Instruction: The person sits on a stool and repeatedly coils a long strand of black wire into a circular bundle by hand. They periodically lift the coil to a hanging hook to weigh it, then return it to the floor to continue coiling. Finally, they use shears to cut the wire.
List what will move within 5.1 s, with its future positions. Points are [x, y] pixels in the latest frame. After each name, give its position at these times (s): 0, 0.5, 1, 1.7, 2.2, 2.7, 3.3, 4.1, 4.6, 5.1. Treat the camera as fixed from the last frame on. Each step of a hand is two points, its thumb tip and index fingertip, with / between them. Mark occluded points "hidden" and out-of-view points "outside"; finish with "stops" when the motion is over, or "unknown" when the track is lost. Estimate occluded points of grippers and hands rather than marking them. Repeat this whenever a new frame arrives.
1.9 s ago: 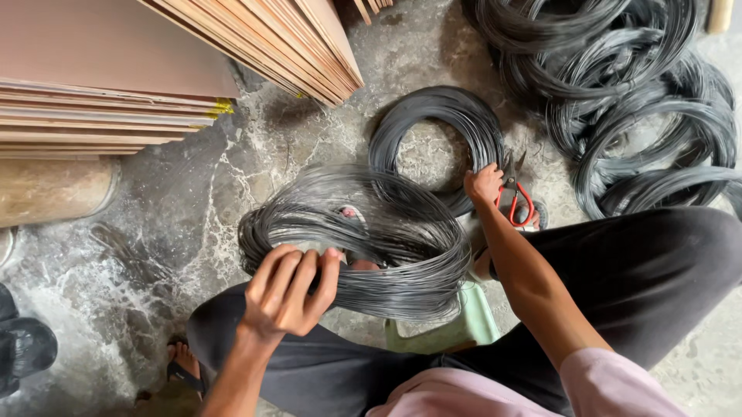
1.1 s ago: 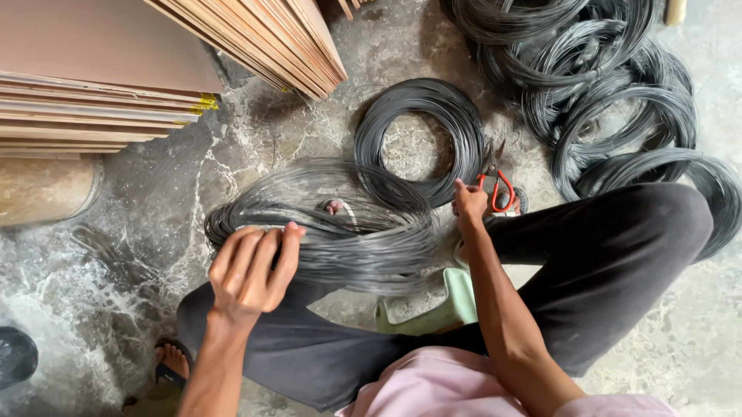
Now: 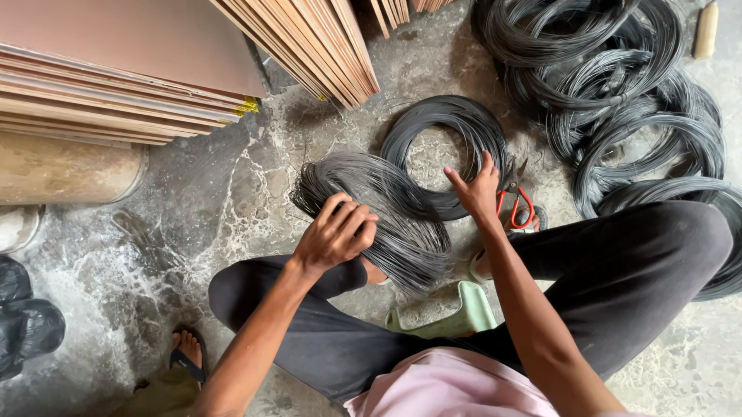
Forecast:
loosely wound black wire coil: [373, 220] [362, 216] [370, 221] [359, 222] [364, 249] [368, 259] [359, 236] [365, 232] [345, 222] [208, 184]
left hand: [373, 215]/[370, 223] [362, 210]/[368, 210] [368, 221]/[369, 216] [366, 210]/[373, 205] [356, 226]/[362, 222] [361, 237]/[367, 234] [348, 209]/[358, 200] [299, 119]/[308, 75] outside outside
right hand: [444, 171]/[486, 153] [427, 174]/[417, 170] [432, 180]/[441, 160] [399, 214]/[385, 213] [388, 250]/[383, 226] [436, 165]/[437, 162] [384, 246]/[384, 205] [353, 200]/[329, 118] [210, 187]/[240, 29] unknown

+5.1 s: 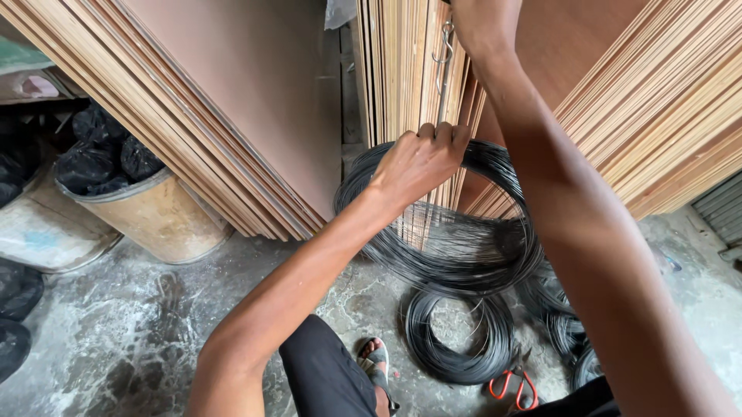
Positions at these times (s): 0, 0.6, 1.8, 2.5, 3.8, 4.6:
loosely wound black wire coil: [438, 218] [443, 196] [427, 169] [431, 165] [444, 162] [438, 160]
left hand: [440, 130]/[448, 136] [431, 103]/[439, 97] [414, 88]/[425, 69] [425, 93]/[430, 68] [435, 113]/[439, 83] [420, 119]/[435, 65]
right hand: outside/[478, 1] outside [459, 79]/[453, 80] [460, 81]/[455, 87] [470, 120]/[471, 81] [463, 117]/[481, 69]

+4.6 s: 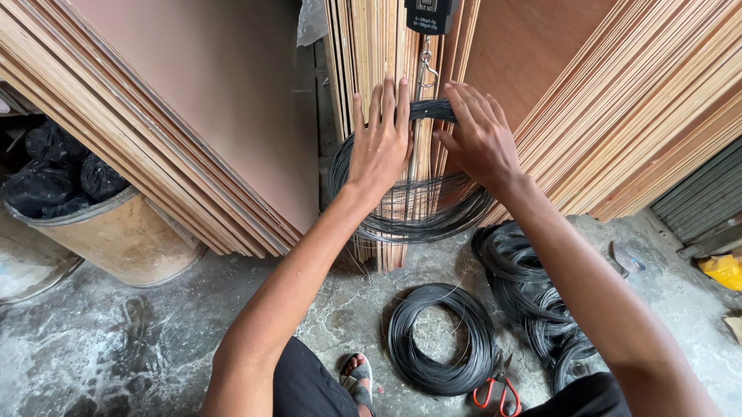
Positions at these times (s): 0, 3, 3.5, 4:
loosely wound black wire coil: [412, 174] [429, 172] [431, 205] [432, 236]
metal weighing hook: [420, 86] [436, 129] [429, 138] hidden
left hand: [392, 134]/[405, 82] [400, 102]/[419, 113] unknown
right hand: [435, 131]/[449, 86] [446, 128]/[447, 137] [429, 143]/[434, 144] [473, 219]/[495, 212]

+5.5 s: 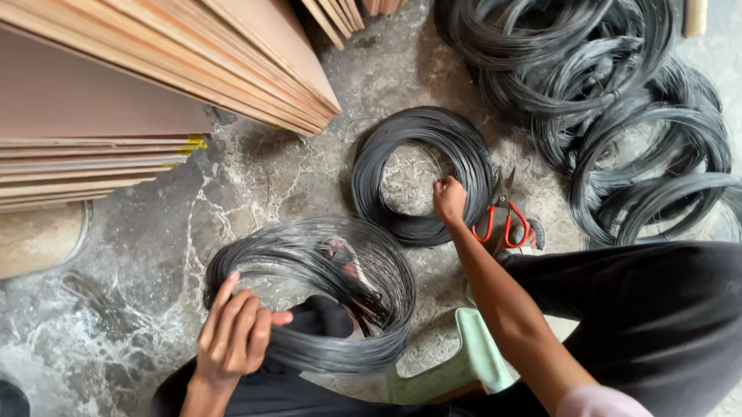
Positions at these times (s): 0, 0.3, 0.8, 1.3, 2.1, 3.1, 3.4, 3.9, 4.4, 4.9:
loosely wound black wire coil: [313, 293] [311, 289] [327, 285] [325, 282] [326, 287] [325, 262] [332, 253] [325, 269] [330, 283] [329, 274]
left hand: [290, 315]/[267, 313] [307, 296]/[289, 297] [309, 281]/[305, 277] [307, 296]/[306, 294] [313, 286]/[315, 288] [314, 272]/[322, 274] [322, 265]/[324, 266] [315, 273]/[324, 272] [319, 280]/[323, 272] [322, 276]/[329, 278]
right hand: [438, 182]/[440, 190] [375, 219]/[376, 220] [334, 304]/[325, 300] [449, 175]/[458, 163] [384, 219]/[385, 216] [436, 179]/[440, 174] [449, 171]/[450, 168] [423, 165]/[429, 167] [329, 304]/[319, 296] [419, 187]/[438, 163]

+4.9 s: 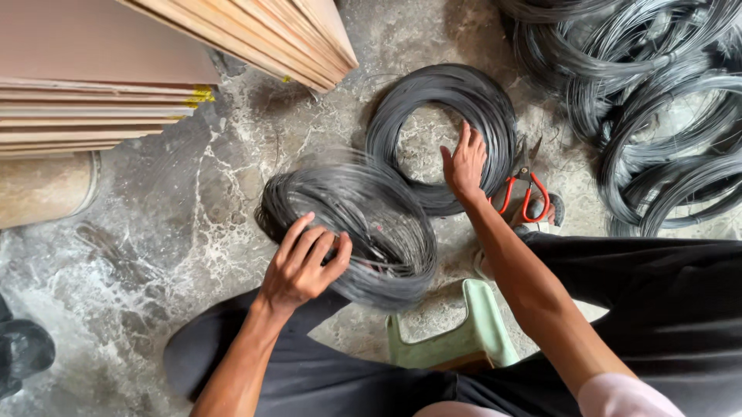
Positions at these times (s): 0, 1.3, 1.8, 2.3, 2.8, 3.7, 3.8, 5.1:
loosely wound black wire coil: [347, 234] [339, 213] [335, 256] [353, 246] [349, 216] [374, 217] [374, 217] [345, 242]
left hand: [339, 236]/[347, 239] [333, 227]/[343, 229] [335, 249]/[343, 244] [342, 244]/[349, 239] [345, 235]/[351, 232] [364, 225]/[376, 220] [367, 225]/[377, 216] [345, 259]/[352, 257]
right hand: [442, 149]/[465, 123] [461, 119]/[464, 126] [362, 232]/[362, 222] [423, 173]/[439, 164] [464, 128]/[473, 119] [373, 246]/[365, 242] [373, 252]/[362, 248] [452, 137]/[444, 134]

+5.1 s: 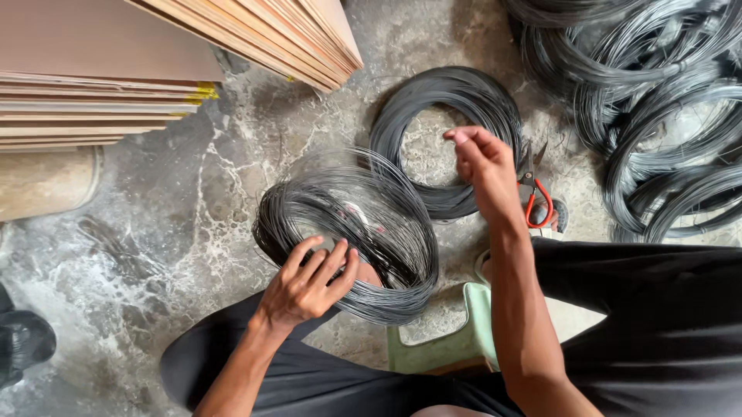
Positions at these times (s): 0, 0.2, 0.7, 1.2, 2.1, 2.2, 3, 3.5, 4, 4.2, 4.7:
loosely wound black wire coil: [347, 241] [340, 269] [352, 260] [358, 221] [360, 221] [360, 224] [366, 201] [361, 210] [358, 249] [362, 245] [367, 238]
left hand: [346, 258]/[354, 255] [338, 278]/[353, 276] [347, 262]/[353, 260] [352, 237]/[363, 239] [357, 236]/[368, 238] [355, 238]/[366, 240] [380, 229]/[373, 223] [362, 228]/[368, 225] [361, 259]/[369, 246] [357, 252]/[361, 244] [361, 245]/[372, 236]
right hand: [458, 136]/[449, 132] [382, 230]/[373, 225] [393, 198]/[418, 167] [464, 136]/[474, 125] [477, 128]/[484, 124] [484, 122]/[489, 118] [452, 112]/[459, 104] [460, 113]/[467, 106] [403, 204]/[399, 204] [371, 249]/[368, 244] [385, 251]/[392, 264]

